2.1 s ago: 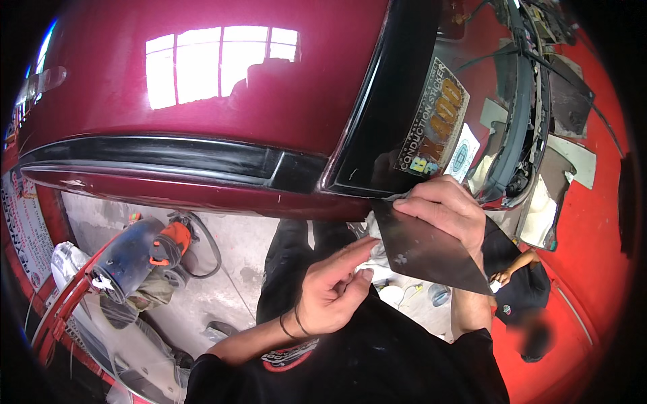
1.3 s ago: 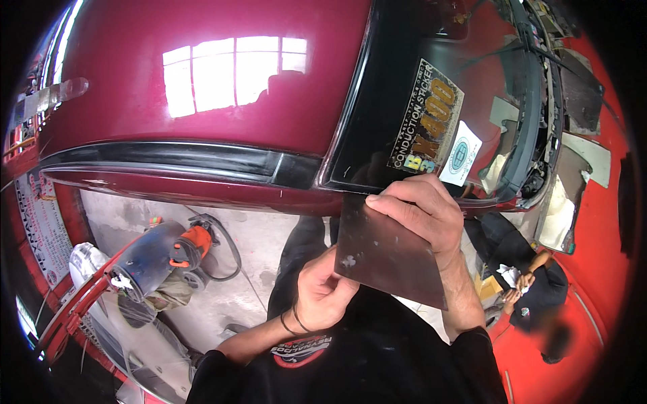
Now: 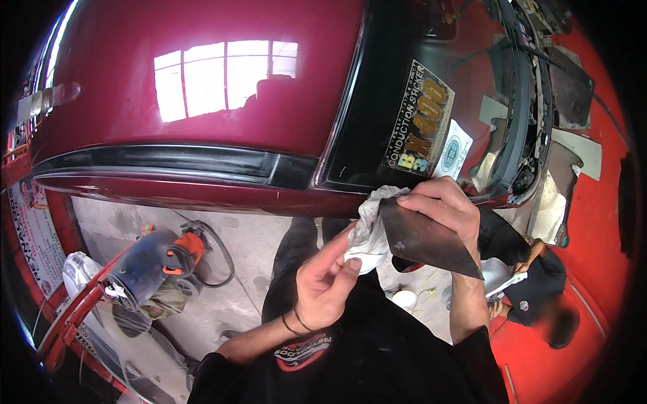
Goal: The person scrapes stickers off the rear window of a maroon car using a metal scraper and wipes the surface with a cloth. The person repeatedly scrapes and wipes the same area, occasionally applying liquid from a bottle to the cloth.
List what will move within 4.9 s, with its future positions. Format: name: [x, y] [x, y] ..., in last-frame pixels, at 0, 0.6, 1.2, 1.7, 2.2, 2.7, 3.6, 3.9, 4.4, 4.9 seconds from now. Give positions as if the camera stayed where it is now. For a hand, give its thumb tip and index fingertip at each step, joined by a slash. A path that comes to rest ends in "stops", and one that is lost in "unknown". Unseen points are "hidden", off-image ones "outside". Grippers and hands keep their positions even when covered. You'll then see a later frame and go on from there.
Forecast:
flat metal scraper: [427, 239] [407, 235] [435, 209] [412, 233] [471, 236] [446, 245] [443, 240] [448, 236] [443, 237] [432, 241]
white cloth: [370, 230] [362, 223] [382, 223] [365, 222] [432, 264] [396, 275] [389, 263] [359, 265] [146, 124] [156, 124]
left hand: [358, 262]/[352, 224] [354, 264]/[359, 228] [366, 271]/[374, 234] [355, 270]/[359, 233] [400, 280]/[424, 256] [377, 285]/[399, 262] [365, 285]/[383, 263] [319, 282]/[330, 254] [103, 152]/[100, 121] [111, 148]/[109, 119]
right hand: [408, 221]/[404, 198] [386, 221]/[381, 191] [408, 215]/[398, 192] [385, 215]/[378, 192] [451, 225]/[458, 210] [426, 226]/[429, 205] [423, 220]/[425, 203] [427, 222]/[429, 206] [422, 221]/[423, 204] [412, 217]/[417, 204]

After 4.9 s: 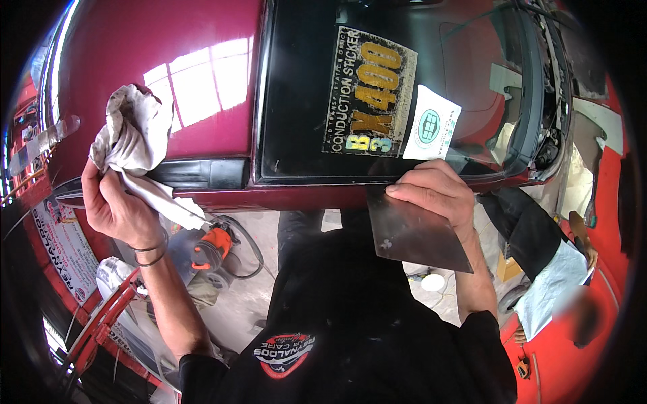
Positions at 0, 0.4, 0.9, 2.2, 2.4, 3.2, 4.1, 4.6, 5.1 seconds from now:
flat metal scraper: [417, 230] [451, 221] [414, 226] [357, 234] [390, 227] [402, 235] [381, 242] [385, 245] [477, 285]
white cloth: [136, 143] [136, 139] [139, 139] [150, 140] [149, 136] [148, 138] [156, 135] [158, 128] [239, 147]
left hand: [103, 170]/[98, 148] [105, 166]/[99, 146] [106, 171]/[99, 147] [111, 165]/[105, 142] [113, 168]/[107, 141] [113, 168]/[106, 143] [117, 175]/[108, 148] [123, 159]/[118, 132] [240, 204]/[263, 178]
right hand: [394, 203]/[392, 189] [413, 207]/[412, 187] [392, 204]/[387, 190] [348, 211]/[340, 188] [372, 207]/[364, 187] [370, 210]/[365, 192] [356, 208]/[346, 190] [352, 217]/[350, 190] [459, 276]/[471, 268]

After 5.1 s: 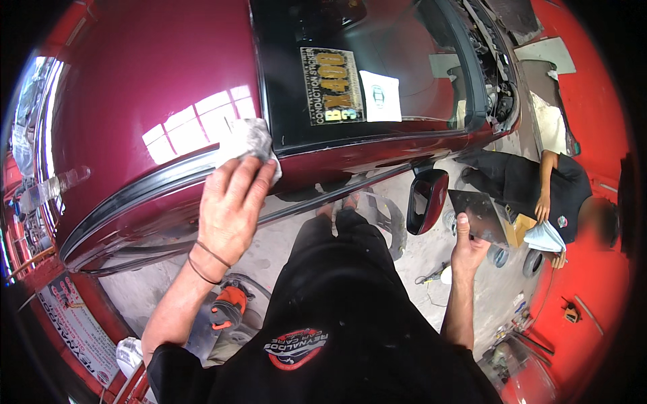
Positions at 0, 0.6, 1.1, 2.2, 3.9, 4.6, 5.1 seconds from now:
flat metal scraper: [479, 217] [473, 222] [492, 180] [414, 180] [413, 150] [400, 164] [384, 165]
white cloth: [249, 146] [367, 132] [412, 141] [367, 177] [371, 173] [356, 175] [343, 174]
left hand: [255, 197]/[272, 163] [386, 173]/[390, 145] [398, 156]/[412, 128] [370, 197]/[357, 166] [376, 212]/[362, 179] [376, 218]/[366, 178] [366, 217]/[355, 180]
right hand: [460, 216]/[468, 208] [456, 223]/[462, 217] [473, 181]/[475, 174] [396, 172]/[387, 152] [391, 167]/[378, 151] [375, 174]/[359, 154] [356, 168]/[344, 151]

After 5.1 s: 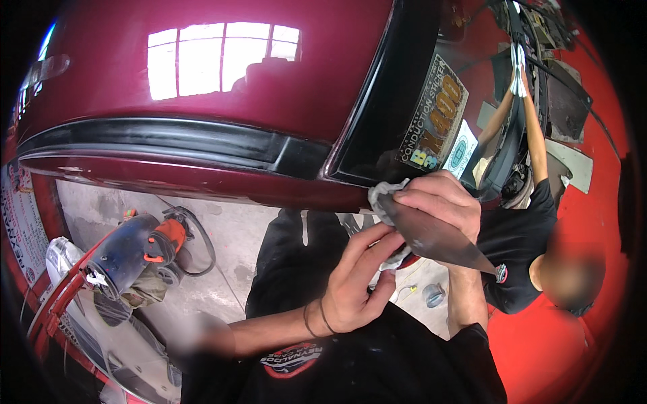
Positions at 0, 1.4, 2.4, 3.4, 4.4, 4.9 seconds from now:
flat metal scraper: [437, 236] [414, 242] [438, 220] [421, 297] [466, 261] [477, 268]
white cloth: [386, 214] [367, 217] [370, 226] [414, 174] [393, 214] [440, 220]
left hand: [384, 268]/[401, 234] [363, 258]/[359, 211] [355, 263]/[353, 212] [402, 220]/[435, 204] [361, 238]/[395, 206] [443, 213]/[448, 195]
right hand: [404, 217]/[405, 195] [395, 220]/[396, 197] [416, 211]/[407, 191] [410, 294]/[411, 290] [449, 262]/[448, 254] [466, 261]/[472, 252]

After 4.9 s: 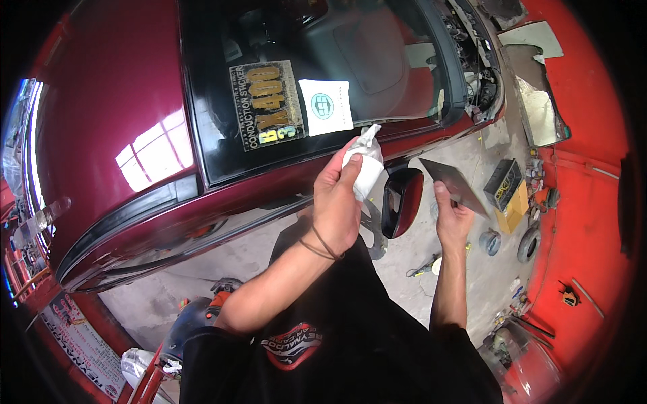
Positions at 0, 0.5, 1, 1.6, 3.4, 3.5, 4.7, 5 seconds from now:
flat metal scraper: [453, 186] [396, 178] [409, 166] [364, 192] [390, 177] [400, 175] [364, 187] [376, 179]
white cloth: [365, 164] [358, 172] [365, 177] [334, 189] [354, 192] [360, 189] [331, 211] [349, 203]
left hand: [358, 156]/[362, 138] [353, 173]/[357, 155] [362, 196]/[356, 171] [344, 220]/[341, 193] [339, 225]/[335, 192] [355, 218]/[352, 187] [332, 245]/[323, 210] [350, 238]/[344, 203]
right hand: [435, 185]/[438, 173] [394, 177]/[386, 153] [389, 163]/[382, 149] [357, 172]/[352, 157] [365, 175]/[356, 158] [383, 171]/[376, 157] [346, 180]/[332, 163] [354, 179]/[341, 160]

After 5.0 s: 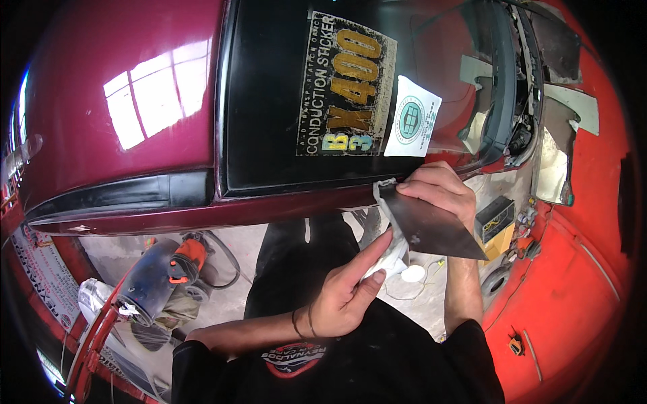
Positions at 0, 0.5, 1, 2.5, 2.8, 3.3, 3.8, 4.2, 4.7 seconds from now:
flat metal scraper: [431, 224] [447, 223] [431, 214] [426, 202] [391, 213] [302, 184] [439, 169] [539, 334] hidden
white cloth: [390, 237] [387, 228] [374, 231] [371, 224] [341, 225] [263, 239] [156, 195] [196, 167] [197, 169]
left hand: [380, 278]/[385, 234] [376, 273]/[380, 225] [364, 282]/[365, 234] [365, 260]/[362, 210] [338, 271]/[331, 218] [260, 280]/[250, 226] [169, 220]/[170, 141] [180, 117]/[183, 85] [173, 123]/[173, 96]
right hand: [404, 210]/[402, 188] [412, 206]/[413, 190] [399, 203]/[390, 183] [405, 192]/[391, 177] [357, 198]/[342, 180] [307, 201]/[296, 184] [382, 190]/[378, 173] [524, 350]/[523, 328] outside

